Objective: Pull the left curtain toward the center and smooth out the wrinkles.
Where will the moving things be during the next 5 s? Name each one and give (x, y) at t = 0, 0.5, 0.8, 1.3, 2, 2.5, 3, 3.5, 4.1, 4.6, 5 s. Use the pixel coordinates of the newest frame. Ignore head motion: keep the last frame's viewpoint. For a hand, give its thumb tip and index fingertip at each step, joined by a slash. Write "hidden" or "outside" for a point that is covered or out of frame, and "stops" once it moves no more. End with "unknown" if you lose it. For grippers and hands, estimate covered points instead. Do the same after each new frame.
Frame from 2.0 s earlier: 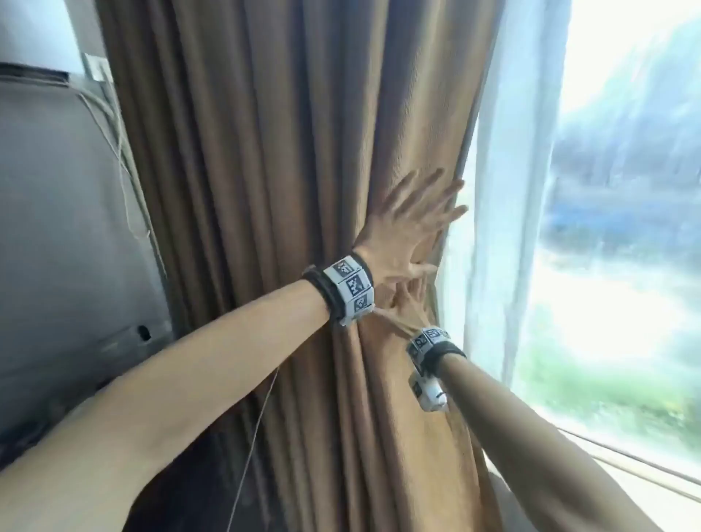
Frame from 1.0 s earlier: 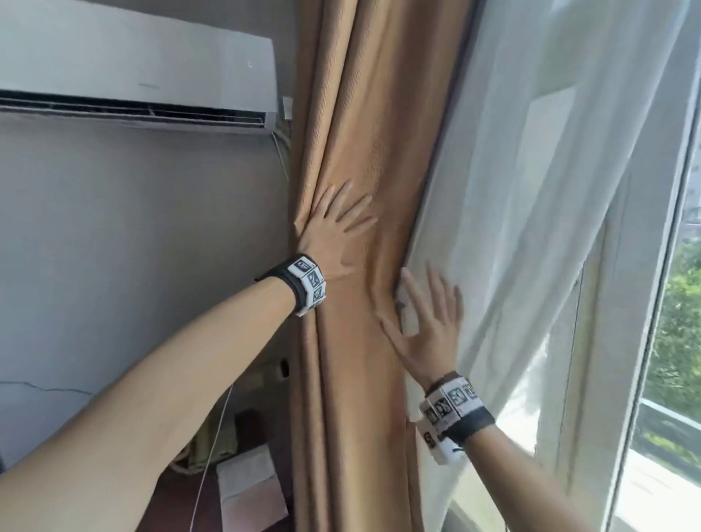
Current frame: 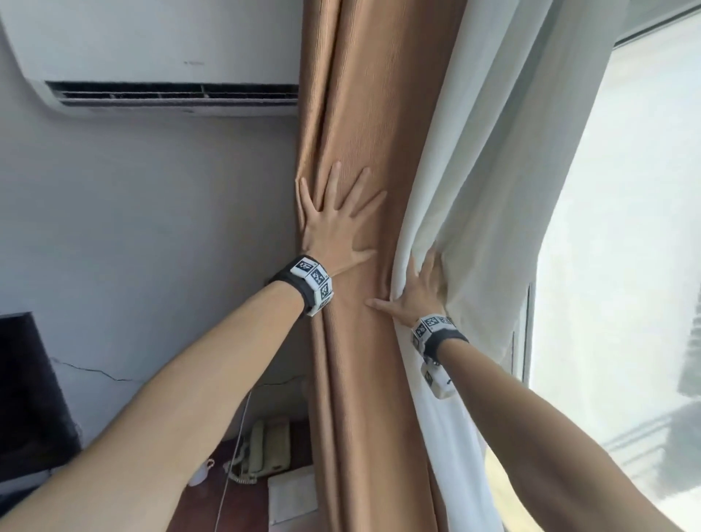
brown curtain: (356, 247) (336, 231) (322, 215) (314, 226) (342, 226) (334, 232) (322, 215) (321, 218) (350, 238) (355, 271) (335, 262)
white sheer curtain: (460, 252) (394, 224) (383, 205) (354, 221) (374, 232) (368, 227) (361, 210) (361, 211) (379, 234) (368, 266) (376, 258)
left hand: (378, 253)/(383, 187) (351, 238)/(351, 199) (331, 230)/(336, 201) (344, 234)/(339, 196) (366, 242)/(349, 201) (357, 228)/(329, 195) (341, 235)/(322, 201) (338, 248)/(324, 209) (351, 260)/(326, 236) (398, 285)/(360, 255) (356, 267)/(334, 253)
right hand: (363, 302)/(412, 242) (344, 275)/(374, 225) (334, 256)/(359, 213) (317, 281)/(339, 247) (369, 272)/(403, 225) (348, 258)/(370, 225) (336, 246)/(354, 218) (344, 250)/(363, 217) (364, 273)/(403, 246) (356, 316)/(362, 310) (371, 312)/(377, 283)

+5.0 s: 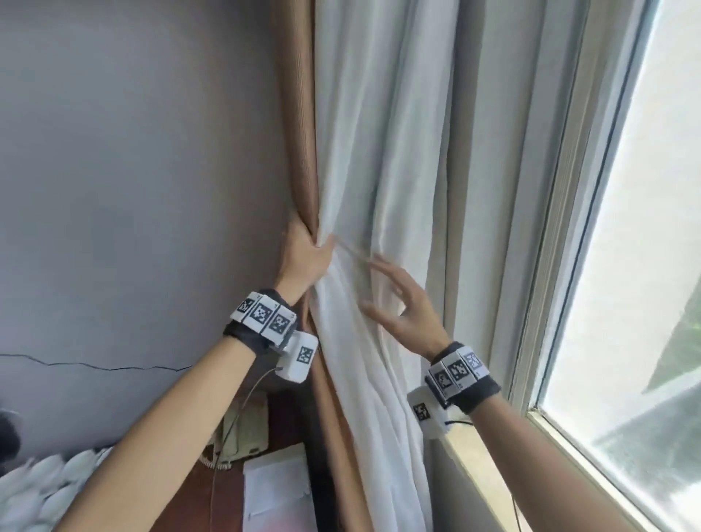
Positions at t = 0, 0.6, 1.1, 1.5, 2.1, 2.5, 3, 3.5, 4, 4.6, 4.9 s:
brown curtain: (306, 225) (326, 220) (379, 221) (384, 238) (388, 240) (364, 246) (388, 244) (362, 235) (329, 240) (315, 244) (314, 237)
white sheer curtain: (370, 258) (383, 253) (438, 239) (453, 235) (454, 237) (413, 242) (453, 240) (395, 242) (389, 252) (348, 264) (363, 259)
left hand: (338, 233)/(304, 210) (393, 243)/(325, 208) (438, 230)/(419, 227) (377, 268)/(366, 234) (374, 223)/(371, 230) (392, 315)/(393, 266) (356, 218)/(335, 219) (398, 223)/(389, 225) (348, 218)/(346, 213) (376, 235)/(335, 221) (346, 224)/(315, 217)
right hand: (359, 303)/(369, 257) (363, 278)/(392, 229) (405, 253)/(445, 207) (415, 231)/(433, 210) (424, 233)/(437, 206) (359, 236)/(387, 212) (408, 241)/(418, 228) (355, 268)/(355, 243) (385, 256)/(444, 230) (298, 318)/(307, 253) (343, 282)/(347, 246)

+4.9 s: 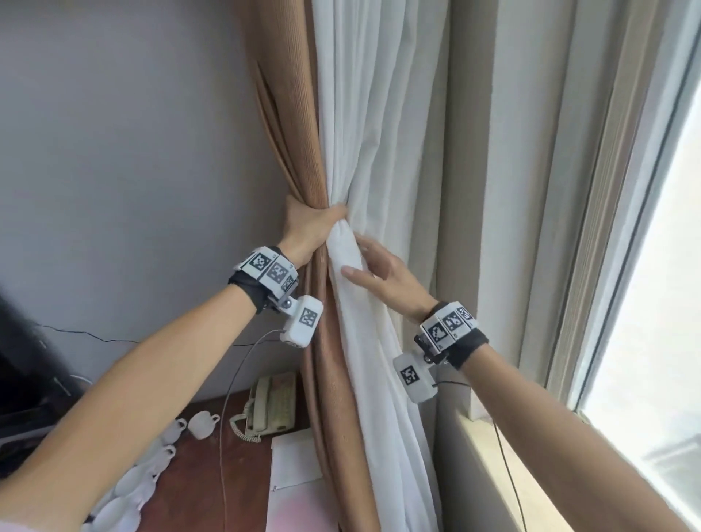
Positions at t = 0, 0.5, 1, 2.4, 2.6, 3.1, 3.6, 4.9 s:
brown curtain: (314, 225) (307, 223) (358, 224) (367, 231) (346, 232) (338, 215) (313, 224) (318, 223)
white sheer curtain: (367, 247) (367, 237) (393, 242) (405, 237) (382, 238) (387, 231) (380, 238) (366, 244)
left hand: (346, 210)/(316, 204) (335, 208)/(304, 196) (399, 211)/(388, 212) (370, 248)/(370, 231) (380, 248)/(365, 228) (369, 222)/(343, 219) (352, 231)/(335, 226) (347, 223)/(325, 217)
right hand: (340, 273)/(347, 234) (371, 221)/(375, 216) (328, 280)/(376, 229) (378, 259)/(380, 248) (348, 285)/(343, 258) (363, 327)/(382, 268) (399, 239)/(447, 224) (382, 245)/(415, 220)

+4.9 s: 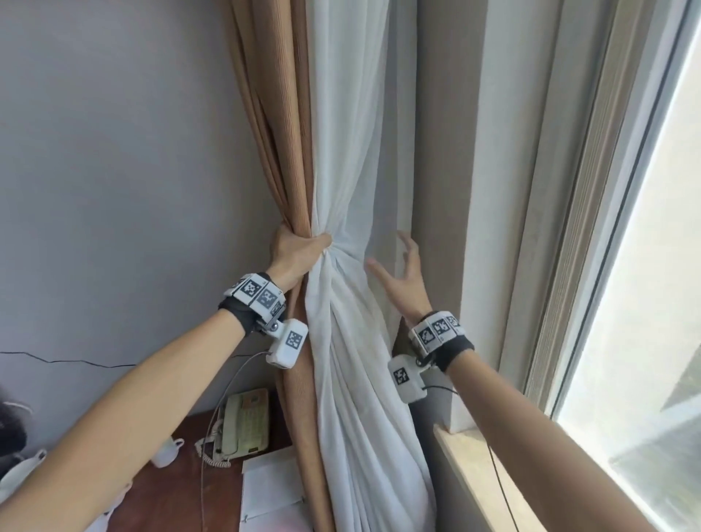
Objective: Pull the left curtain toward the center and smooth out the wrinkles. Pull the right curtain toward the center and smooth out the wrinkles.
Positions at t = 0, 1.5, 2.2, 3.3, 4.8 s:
brown curtain: (298, 236) (361, 287) (360, 317) (337, 350) (341, 366)
white sheer curtain: (348, 258) (402, 293) (401, 335) (383, 351) (390, 358)
left hand: (329, 237)/(306, 229) (376, 356)/(376, 325) (381, 341)/(376, 323) (370, 449)/(373, 448) (397, 472)/(352, 436)
right hand: (366, 260)/(398, 235) (352, 313)/(354, 295) (352, 386)/(387, 335) (350, 364)/(363, 348) (359, 363)/(377, 342)

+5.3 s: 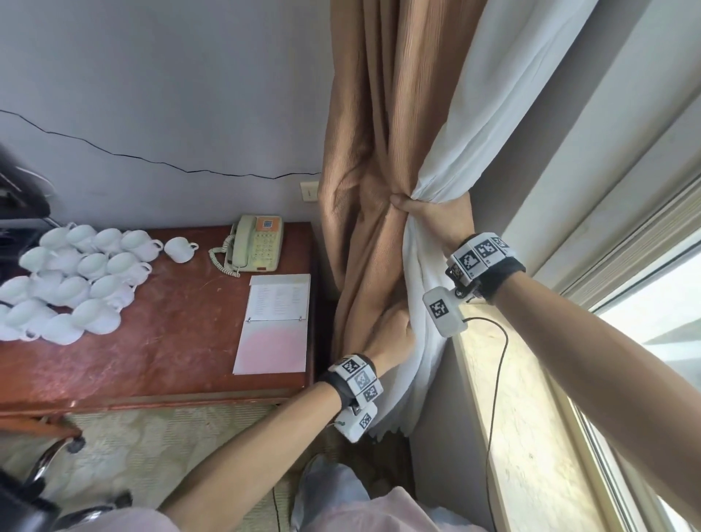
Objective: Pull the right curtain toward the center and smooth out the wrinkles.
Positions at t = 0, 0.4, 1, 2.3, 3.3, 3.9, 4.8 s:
brown curtain: (370, 203) (367, 205) (366, 203) (358, 192) (366, 188) (348, 191) (358, 196)
white sheer curtain: (436, 203) (443, 205) (437, 203) (422, 197) (426, 200) (410, 203) (417, 210)
brown fabric tieback strap: hidden hidden hidden (339, 275) (352, 256) (353, 260) (361, 285)
right hand: (389, 196)/(419, 184) (388, 205)/(418, 189) (388, 201)/(416, 181) (381, 192)/(409, 175) (385, 203)/(413, 184) (363, 198)/(393, 187) (371, 222)/(390, 191)

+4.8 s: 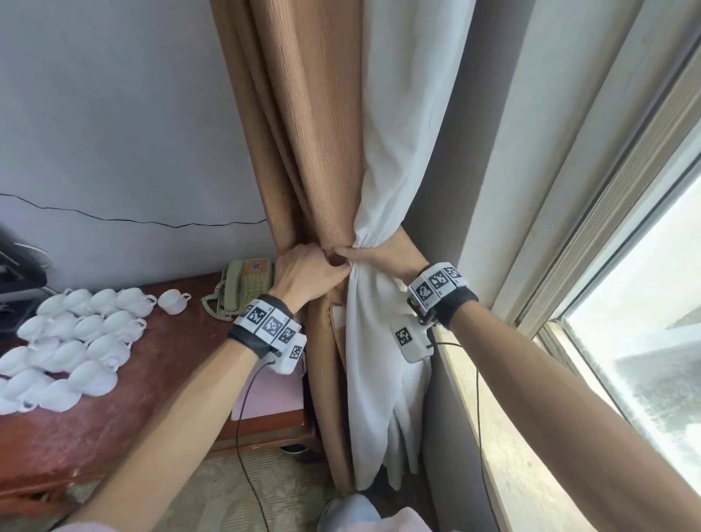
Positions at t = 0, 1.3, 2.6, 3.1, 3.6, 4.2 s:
brown curtain: (323, 230) (319, 226) (311, 230) (352, 230) (343, 234) (338, 230)
white sheer curtain: (378, 236) (389, 228) (370, 232) (407, 230) (405, 230) (393, 234)
brown fabric tieback strap: (337, 313) (337, 296) (293, 295) (317, 306) (293, 287) (304, 301)
left hand: (349, 259)/(325, 270) (349, 260)/(320, 246) (298, 250)/(272, 227) (336, 254)/(335, 255) (285, 273)/(278, 258) (331, 247)/(322, 252)
right hand: (337, 252)/(352, 222) (360, 271)/(354, 256) (324, 252)/(335, 234) (360, 262)/(355, 260) (355, 257)/(353, 252) (345, 260)/(345, 252)

